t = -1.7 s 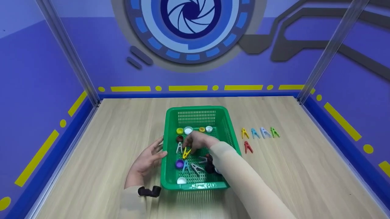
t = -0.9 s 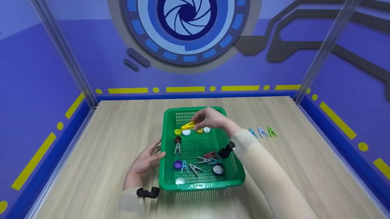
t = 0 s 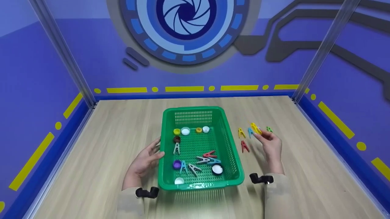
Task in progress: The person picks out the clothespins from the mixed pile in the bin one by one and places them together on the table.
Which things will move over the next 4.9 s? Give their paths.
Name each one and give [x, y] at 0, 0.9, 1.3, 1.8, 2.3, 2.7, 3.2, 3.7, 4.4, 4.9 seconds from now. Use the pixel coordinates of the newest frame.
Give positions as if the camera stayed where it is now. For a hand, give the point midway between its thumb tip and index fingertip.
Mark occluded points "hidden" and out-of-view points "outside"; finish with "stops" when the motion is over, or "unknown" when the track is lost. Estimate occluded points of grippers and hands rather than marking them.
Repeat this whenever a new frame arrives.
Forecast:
yellow clothespin: [256, 128] [257, 145] stops
gray clothespin: [177, 148] [177, 148] [177, 148] [177, 148] [177, 148] [177, 148] [177, 148] [176, 148] [177, 146] [180, 136]
right hand: [259, 134] [258, 150] [258, 150] [262, 148] [256, 126] [210, 114] [180, 142] [180, 151] [185, 151] [190, 141]

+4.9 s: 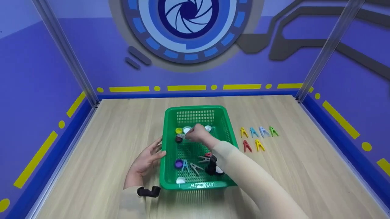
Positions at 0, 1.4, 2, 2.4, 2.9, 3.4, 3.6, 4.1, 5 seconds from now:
gray clothespin: [182, 136] [271, 130] [270, 143] stops
right hand: [192, 140] [273, 136] [274, 147] [272, 149] [275, 145] [271, 128] [258, 118] [209, 116] [195, 168]

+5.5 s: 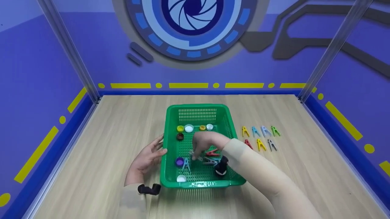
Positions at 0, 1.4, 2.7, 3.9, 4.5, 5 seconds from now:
gray clothespin: [195, 155] [259, 122] [282, 143] stops
right hand: [199, 158] [265, 123] [284, 146] [287, 132] [234, 114] [202, 132]

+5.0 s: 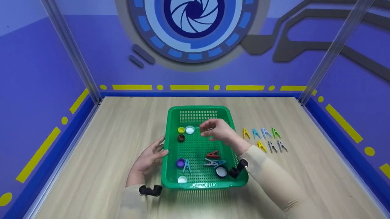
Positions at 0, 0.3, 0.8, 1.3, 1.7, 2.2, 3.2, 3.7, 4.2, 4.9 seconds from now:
red clothespin: [213, 155] [213, 155] [210, 155] [208, 152] [205, 139] [226, 131] [254, 160] stops
right hand: [203, 133] [209, 143] [214, 155] [212, 155] [209, 142] [228, 134] [255, 164] [255, 164] [255, 152] [210, 141]

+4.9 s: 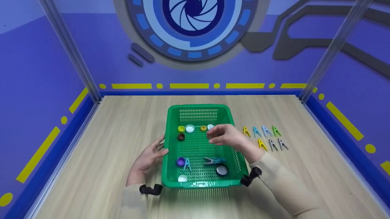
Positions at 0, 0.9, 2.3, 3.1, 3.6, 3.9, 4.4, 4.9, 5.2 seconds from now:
blue clothespin: [218, 161] [217, 160] [243, 144] [267, 155] [268, 159] stops
right hand: [211, 140] [214, 161] [246, 145] [270, 160] [272, 165] [271, 166] [272, 162] [246, 135] [213, 134]

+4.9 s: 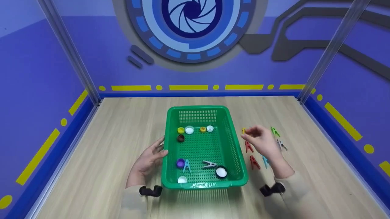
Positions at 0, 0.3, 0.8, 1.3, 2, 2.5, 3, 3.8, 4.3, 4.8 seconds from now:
gray clothespin: [210, 164] [210, 164] [210, 164] [211, 164] [202, 159] [211, 144] [252, 146] [281, 160] stops
right hand: [245, 136] [212, 135] [196, 154] [205, 166] [199, 158] [212, 144] [253, 146] [282, 164] stops

